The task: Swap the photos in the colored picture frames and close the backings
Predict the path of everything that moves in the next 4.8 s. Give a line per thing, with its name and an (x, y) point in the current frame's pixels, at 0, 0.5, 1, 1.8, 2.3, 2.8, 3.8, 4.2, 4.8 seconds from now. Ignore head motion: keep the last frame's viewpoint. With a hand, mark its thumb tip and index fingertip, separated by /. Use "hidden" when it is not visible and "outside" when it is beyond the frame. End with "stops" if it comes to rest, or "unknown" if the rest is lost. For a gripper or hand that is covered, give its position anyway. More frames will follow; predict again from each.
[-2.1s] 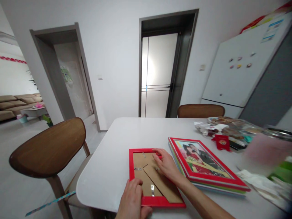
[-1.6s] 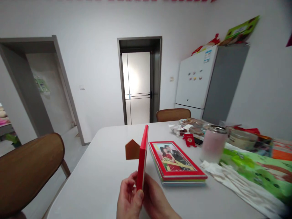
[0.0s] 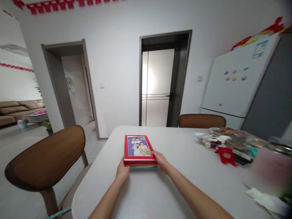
red picture frame: (139, 148) (140, 151) (140, 151) (139, 150) (154, 175) outside (156, 217) (155, 217) (153, 215)
red picture frame: (140, 162) (140, 151) stops
brown backing board with stand: hidden hidden hidden hidden hidden outside (155, 212) (152, 212) (151, 212)
purple wedding photo: (139, 147) (142, 147) (142, 147) (139, 149) (155, 174) hidden hidden hidden hidden
left hand: (130, 158)/(129, 156) (148, 151)/(135, 131) (132, 141)/(142, 162) (134, 165)/(135, 164) (149, 183)/(148, 178) outside (134, 214)/(130, 191) (133, 214)/(131, 192) (134, 211)/(131, 191)
right hand: (151, 151)/(146, 152) (154, 149)/(157, 128) (157, 142)/(156, 163) (145, 166)/(141, 160) (168, 171)/(166, 158) (172, 198)/(161, 188) (167, 197)/(160, 189) (152, 185)/(148, 183) (137, 202)/(135, 198)

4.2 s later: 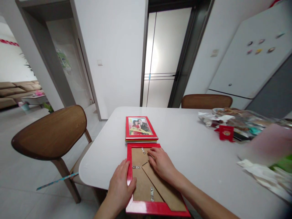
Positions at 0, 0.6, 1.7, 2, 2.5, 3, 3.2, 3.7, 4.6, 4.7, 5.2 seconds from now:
red picture frame: (151, 179) (150, 178) (149, 178) (152, 184) (155, 177) (161, 177) (163, 178) (162, 176) (162, 179) stops
brown backing board with stand: (150, 176) (149, 176) (148, 175) (152, 173) (109, 170) (104, 172) stops
purple wedding photo: hidden hidden hidden hidden (153, 175) (160, 175) (160, 171) (131, 170) (133, 173) (133, 174) (131, 171)
left hand: (133, 177)/(131, 161) (133, 175)/(131, 161) (133, 176)/(129, 161) (138, 172)/(135, 163) (99, 163)/(99, 166) (127, 172)/(126, 159) (183, 208)/(173, 174) (118, 183)/(117, 168) (121, 195)/(122, 180) (125, 200)/(128, 182) (127, 194)/(137, 177)
right hand: (151, 156)/(147, 154) (137, 168)/(135, 166) (155, 181)/(149, 169) (158, 177)/(151, 164) (169, 165)/(167, 155) (173, 162)/(171, 148) (172, 160)/(172, 145) (175, 161)/(172, 151) (174, 163)/(172, 156) stops

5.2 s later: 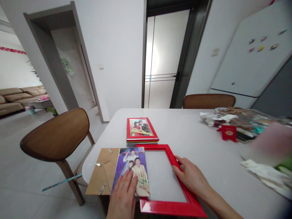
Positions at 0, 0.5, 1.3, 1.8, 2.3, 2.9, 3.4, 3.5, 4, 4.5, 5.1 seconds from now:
red picture frame: (162, 179) (163, 182) (163, 182) (162, 178) (162, 177) (161, 176) (161, 175) (161, 175) (160, 176) (159, 175) (157, 175)
brown backing board with stand: (105, 170) (105, 170) (105, 170) (105, 170) (109, 167) (160, 173) (159, 172) (160, 172) (159, 173) (158, 172) (156, 172)
purple wedding photo: (132, 172) (144, 164) (162, 173) (161, 175) (161, 175) hidden hidden hidden hidden hidden hidden
left hand: (128, 194)/(138, 177) (133, 169)/(135, 161) (156, 204)/(156, 183) (138, 201)/(142, 177) (101, 183)/(105, 171) (155, 198)/(158, 186) (162, 218)/(157, 189) (161, 218)/(157, 191) (156, 217)/(153, 195) (156, 218)/(153, 201) outside/(152, 201)
right hand: (175, 164)/(173, 156) (160, 162)/(154, 158) (169, 157)/(162, 155) (164, 159)/(166, 155) (117, 188)/(116, 169) (179, 194)/(171, 179) (174, 168)/(167, 164) (174, 167)/(167, 163) (173, 177)/(165, 169) (173, 212)/(160, 200) (146, 172)/(144, 174)

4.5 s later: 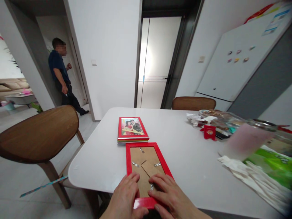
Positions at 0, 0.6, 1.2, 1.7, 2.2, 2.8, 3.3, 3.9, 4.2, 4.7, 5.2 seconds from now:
red picture frame: (148, 173) (147, 173) (150, 174) (151, 172) (176, 157) (190, 157) (191, 159) stops
red picture frame: (132, 128) (132, 128) (132, 128) (132, 128) (132, 128) (132, 128) (131, 127) (141, 159) (151, 178) (143, 183) (140, 181)
brown backing board with stand: (147, 170) (146, 170) (148, 172) (150, 170) hidden hidden hidden hidden (150, 177) (142, 180) (138, 177)
purple wedding photo: hidden hidden hidden hidden (178, 154) (190, 156) stops
photo of couple in red dress and dark suit: (132, 127) (132, 127) (132, 127) (132, 127) (132, 127) (132, 127) (132, 126) (143, 158) hidden hidden hidden
left hand: (143, 214)/(141, 198) (144, 216)/(140, 198) (143, 216)/(140, 195) (151, 203)/(153, 192) (172, 171)/(155, 149) (187, 182)/(178, 157) unknown
right hand: (159, 207)/(148, 196) (136, 170)/(134, 172) (143, 147)/(143, 150) (171, 153)/(167, 150) (191, 156)/(188, 148) (203, 152)/(198, 148) (136, 140)/(134, 132) (148, 152)/(148, 139) (170, 157)/(164, 146) (155, 170)/(150, 158) (154, 170)/(148, 161)

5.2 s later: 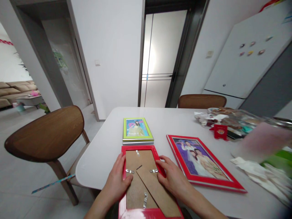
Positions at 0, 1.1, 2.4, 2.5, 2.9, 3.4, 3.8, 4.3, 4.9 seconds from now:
red picture frame: (147, 182) (145, 183) (144, 181) (144, 181) (147, 193) (149, 180) (156, 179) (159, 177) (156, 178)
brown backing board with stand: (145, 179) (143, 179) (143, 177) (142, 178) (136, 168) (102, 171) (103, 170) (101, 170) (101, 170)
photo of couple in red dress and dark suit: hidden hidden hidden hidden hidden (147, 178) (155, 177) (146, 160) (128, 172)
left hand: (128, 174)/(127, 154) (126, 174)/(127, 156) (127, 172)/(127, 156) (127, 171)/(128, 156) (127, 161)/(128, 163) (95, 162)/(95, 163) (100, 162)/(99, 154) (151, 187)/(156, 164) (109, 186)/(110, 173)
right hand: (161, 172)/(155, 162) (139, 156)/(135, 152) (149, 188)/(144, 173) (151, 185)/(145, 173) (148, 176)/(142, 163) (163, 169)/(159, 155) (168, 165)/(167, 149) (165, 159)/(166, 145) (167, 164)/(166, 155)

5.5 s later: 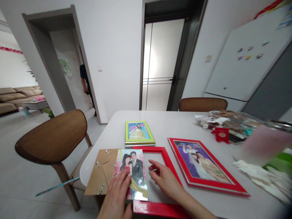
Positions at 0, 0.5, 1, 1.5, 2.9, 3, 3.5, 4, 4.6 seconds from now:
red picture frame: (158, 180) (158, 180) (158, 180) (158, 180) (158, 180) (158, 180) (156, 176) (154, 175) (154, 175)
brown backing board with stand: (104, 172) (104, 172) (104, 172) (104, 172) (112, 167) (117, 164) (155, 173) stops
photo of couple in red dress and dark suit: (131, 173) (132, 171) (149, 164) (157, 174) (157, 174) (157, 174) hidden hidden hidden
left hand: (124, 203)/(132, 177) (126, 190)/(135, 174) (138, 171)/(136, 160) (145, 201)/(147, 180) (105, 187)/(107, 174) (110, 184)/(112, 171) (154, 199)/(153, 180) (157, 218)/(152, 187) (152, 218)/(149, 197)
right hand: (151, 170)/(148, 160) (145, 169)/(141, 158) (161, 159)/(157, 154) (163, 162)/(156, 155) (120, 184)/(116, 168) (122, 187)/(122, 167) (175, 196)/(166, 177) (170, 179)/(163, 171) (167, 182)/(160, 173)

